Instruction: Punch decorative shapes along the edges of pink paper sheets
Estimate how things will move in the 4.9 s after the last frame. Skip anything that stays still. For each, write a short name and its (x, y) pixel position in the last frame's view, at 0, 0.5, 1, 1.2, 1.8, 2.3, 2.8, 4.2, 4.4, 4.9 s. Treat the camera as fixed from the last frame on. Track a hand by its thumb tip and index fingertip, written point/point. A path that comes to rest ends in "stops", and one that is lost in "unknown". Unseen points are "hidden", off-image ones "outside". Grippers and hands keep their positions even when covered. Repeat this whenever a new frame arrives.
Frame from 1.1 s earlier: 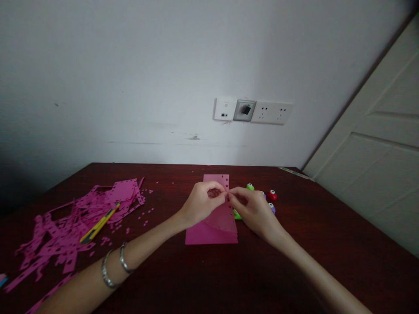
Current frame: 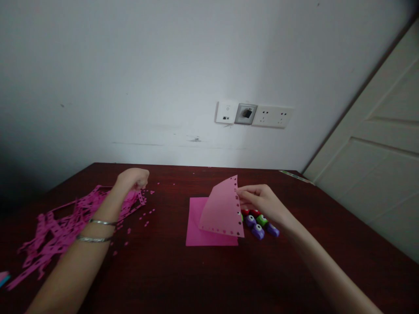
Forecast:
light pink paper with punched edges: (223, 209) (222, 209) (218, 201) (221, 201) (222, 203) (222, 204) (225, 206) (235, 199) (231, 209) (215, 168)
right hand: (235, 192)/(231, 197) (234, 192)/(229, 198) (233, 192)/(228, 190) (231, 197)/(228, 192) (231, 200)/(228, 196) (231, 199)/(229, 195) (232, 200)/(228, 198) (254, 183)/(247, 179) (251, 185)/(245, 181) (254, 176)/(247, 174)

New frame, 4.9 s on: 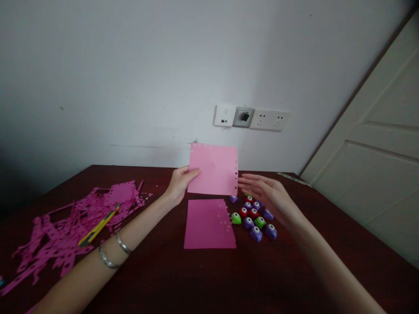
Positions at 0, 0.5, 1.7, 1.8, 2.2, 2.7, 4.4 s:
light pink paper with punched edges: (213, 170) (219, 176) (225, 213) (226, 213) (231, 214) (224, 216) (236, 196)
left hand: (202, 171)/(203, 168) (204, 177)/(205, 175) (228, 196)/(232, 194) (229, 196)/(232, 195) (231, 197)/(229, 197) (229, 204)/(230, 204) (158, 188)/(154, 190)
right hand: (251, 179)/(244, 176) (240, 189)/(240, 184) (238, 193)/(233, 188) (238, 194)/(232, 189) (236, 195)/(232, 193) (233, 199)/(232, 195) (254, 185)/(248, 180)

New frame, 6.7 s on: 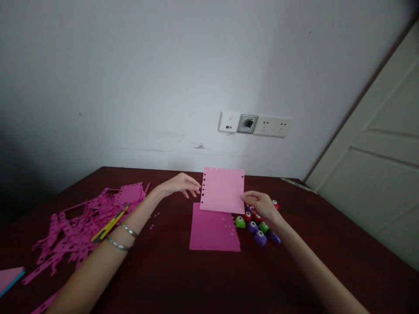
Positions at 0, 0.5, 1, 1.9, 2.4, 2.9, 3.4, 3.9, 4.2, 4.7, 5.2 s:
light pink paper with punched edges: (223, 190) (223, 190) (222, 191) (247, 189) (251, 194) (250, 195) (243, 193) (231, 198) (220, 209) (207, 222) (201, 214)
dark pink paper sheets: (214, 228) (214, 228) (214, 228) (214, 225) (215, 228) (217, 232) (112, 199) (106, 184) (167, 205) (196, 200) (195, 209)
left hand: (196, 189)/(200, 189) (200, 192)/(202, 194) (201, 193)/(201, 197) (206, 220)/(210, 201) unknown
right hand: (241, 197)/(242, 198) (241, 198)/(243, 199) (240, 198)/(242, 199) (262, 210)/(262, 209) (268, 217)/(268, 216) (268, 218)/(268, 216) (261, 213)/(260, 212) (252, 216)/(252, 215) (242, 222)/(241, 222) (228, 227)/(232, 228) (225, 212)/(227, 215)

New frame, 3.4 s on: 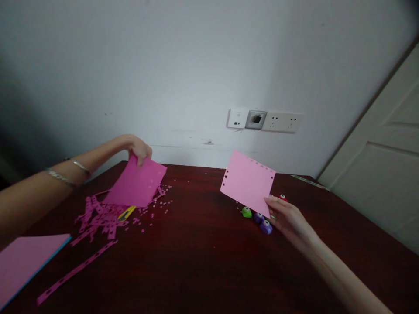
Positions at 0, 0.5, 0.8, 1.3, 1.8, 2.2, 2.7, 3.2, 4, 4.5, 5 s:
light pink paper with punched edges: (249, 182) (238, 186) (228, 194) (215, 206) (210, 198) (206, 213) (216, 182) (218, 199) (219, 196) (235, 179) (278, 195)
dark pink paper sheets: (136, 182) (131, 169) (181, 187) (205, 187) (204, 195) (212, 188) (224, 174) (219, 182) (221, 192) hidden hidden
left hand: (138, 166)/(149, 165) (142, 148)/(144, 144) (177, 164)/(184, 161) (203, 186)/(208, 182) (199, 189)/(205, 186) (205, 187)/(206, 185) (198, 184)/(201, 169) (203, 185)/(205, 180) (207, 189)/(206, 175) (203, 183)/(205, 179) (245, 228)/(245, 209)
right hand: (265, 200)/(265, 200) (256, 201)/(257, 201) (247, 205)/(246, 206) (234, 211)/(238, 214) (231, 199)/(234, 202) (224, 204)/(226, 196) (235, 189)/(234, 186) (229, 201)/(229, 198) (228, 201)/(228, 194) (242, 189)/(242, 185) (279, 206)/(279, 200)

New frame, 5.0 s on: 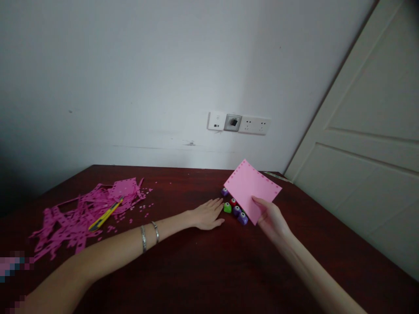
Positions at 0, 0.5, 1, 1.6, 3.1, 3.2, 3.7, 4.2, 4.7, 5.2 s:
light pink paper with punched edges: (252, 189) (219, 218) (199, 239) (199, 239) (199, 239) (199, 239) (199, 239) (198, 241) (198, 238) (202, 212)
bunch of small colorful craft punches: (236, 208) (236, 208) (236, 208) (245, 198) (198, 171) (199, 173) stops
left hand: (225, 222)/(225, 205) (182, 205)/(183, 200) (176, 184)/(176, 174) (243, 217)/(238, 187) (195, 178)/(192, 166) (195, 179)/(191, 165) (185, 185)/(185, 185) (192, 215)/(189, 213) (192, 214)/(191, 216) (196, 196)/(200, 197)
right hand: (252, 198)/(252, 193) (228, 219)/(224, 213) (228, 224)/(228, 204) (246, 215)/(256, 186) (199, 178)/(210, 162) (200, 179)/(211, 162) (221, 188)/(216, 187) (209, 254)/(201, 245) (209, 255)/(203, 246) (224, 221)/(216, 218)

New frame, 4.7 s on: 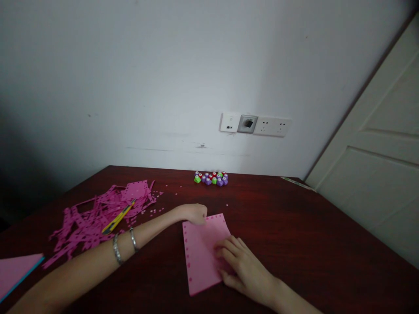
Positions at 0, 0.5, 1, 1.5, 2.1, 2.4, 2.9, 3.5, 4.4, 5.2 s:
light pink paper with punched edges: (209, 249) (214, 221) (215, 222) (215, 222) (215, 222) (215, 222) (215, 222) (214, 219) (213, 210) (213, 209)
yellow utility knife: (118, 217) (118, 217) (118, 217) (118, 217) (103, 198) (128, 168) (240, 205) (250, 226) (254, 219) (261, 229)
left hand: (203, 223)/(202, 225) (207, 202)/(212, 204) (196, 196)/(197, 194) (114, 225)/(109, 222) (95, 200)/(94, 196) (127, 166)/(120, 165) (235, 221)/(231, 211) (201, 242)/(199, 208) (202, 205)/(200, 194) (202, 206)/(199, 192)
right hand: (223, 274)/(216, 263) (239, 235)/(231, 231) (238, 213)/(233, 210) (236, 211)/(234, 207) (236, 211)/(234, 208) (227, 211)/(224, 210) (238, 200)/(235, 203) (248, 215)/(245, 216) (251, 210)/(247, 212) (258, 220)/(253, 221)

